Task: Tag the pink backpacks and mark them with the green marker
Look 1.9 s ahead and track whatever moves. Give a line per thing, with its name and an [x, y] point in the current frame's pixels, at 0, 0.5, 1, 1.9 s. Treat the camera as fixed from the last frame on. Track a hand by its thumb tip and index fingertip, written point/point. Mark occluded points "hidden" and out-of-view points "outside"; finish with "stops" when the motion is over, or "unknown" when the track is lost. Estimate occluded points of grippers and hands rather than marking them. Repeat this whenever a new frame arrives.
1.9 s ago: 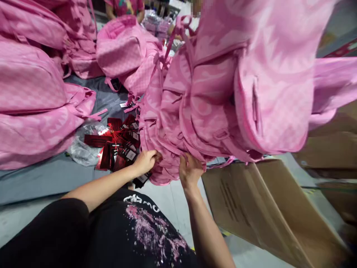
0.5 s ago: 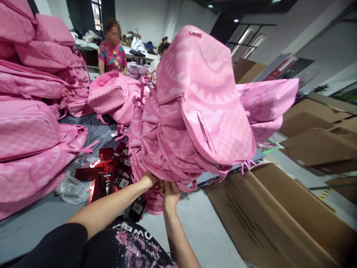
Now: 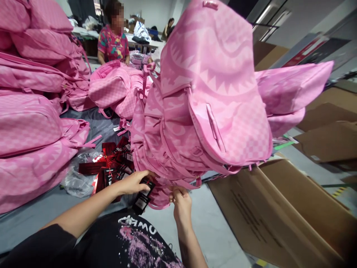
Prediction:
black hang tag with barcode label: [143, 198] [142, 201] [157, 190] [157, 192]
left hand: [151, 186]/[156, 177] [155, 183]/[158, 183] [160, 180]/[165, 181] [152, 184]/[162, 187]
right hand: [174, 187]/[174, 187] [170, 189]/[168, 186] [167, 188]/[167, 188] [166, 187]/[166, 183]

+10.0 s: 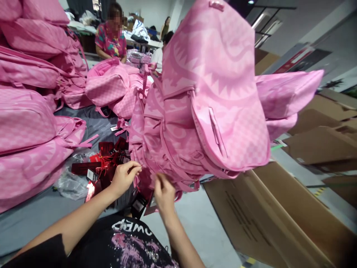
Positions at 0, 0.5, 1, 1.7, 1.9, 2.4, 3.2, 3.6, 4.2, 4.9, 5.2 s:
black hang tag with barcode label: hidden hidden hidden [141, 170] [152, 176] [151, 171] [157, 160] stops
left hand: [140, 167]/[142, 169] [154, 154]/[162, 156] [160, 159]/[164, 159] [157, 159]/[160, 161] [151, 166]/[157, 158] [152, 158]/[154, 157] [160, 166]/[161, 168] [158, 168]/[162, 171] [158, 169]/[160, 167] [152, 166]/[160, 168] [155, 166]/[158, 166]
right hand: [155, 177]/[151, 174] [167, 168]/[171, 160] unknown

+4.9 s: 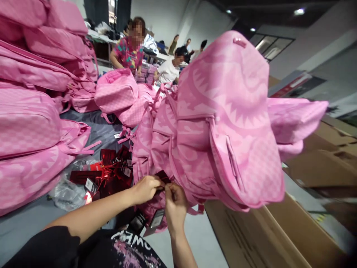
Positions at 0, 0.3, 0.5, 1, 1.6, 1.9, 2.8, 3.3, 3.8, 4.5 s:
black hang tag with barcode label: [162, 179] [161, 181] [161, 180] [156, 177] [154, 175] [155, 175] [152, 171] [155, 174] [159, 177] hidden
left hand: [158, 186]/[166, 189] [161, 186]/[164, 186] [160, 185]/[164, 186] [162, 186]/[163, 187] [162, 186]/[164, 187] [164, 185]/[166, 187] [157, 183]/[160, 181] unknown

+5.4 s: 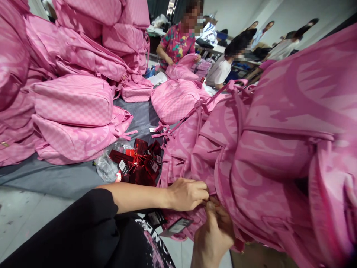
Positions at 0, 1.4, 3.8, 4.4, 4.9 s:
black hang tag with barcode label: hidden hidden [216, 222] [236, 227] [236, 237]
right hand: [210, 201]/[211, 204] [144, 170]/[142, 167] unknown

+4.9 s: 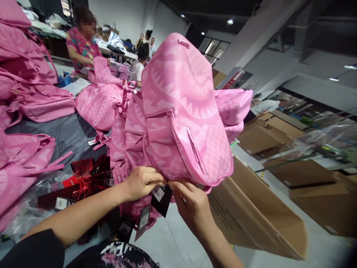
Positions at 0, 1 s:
right hand: [174, 185]/[167, 186] [170, 192]/[169, 194]

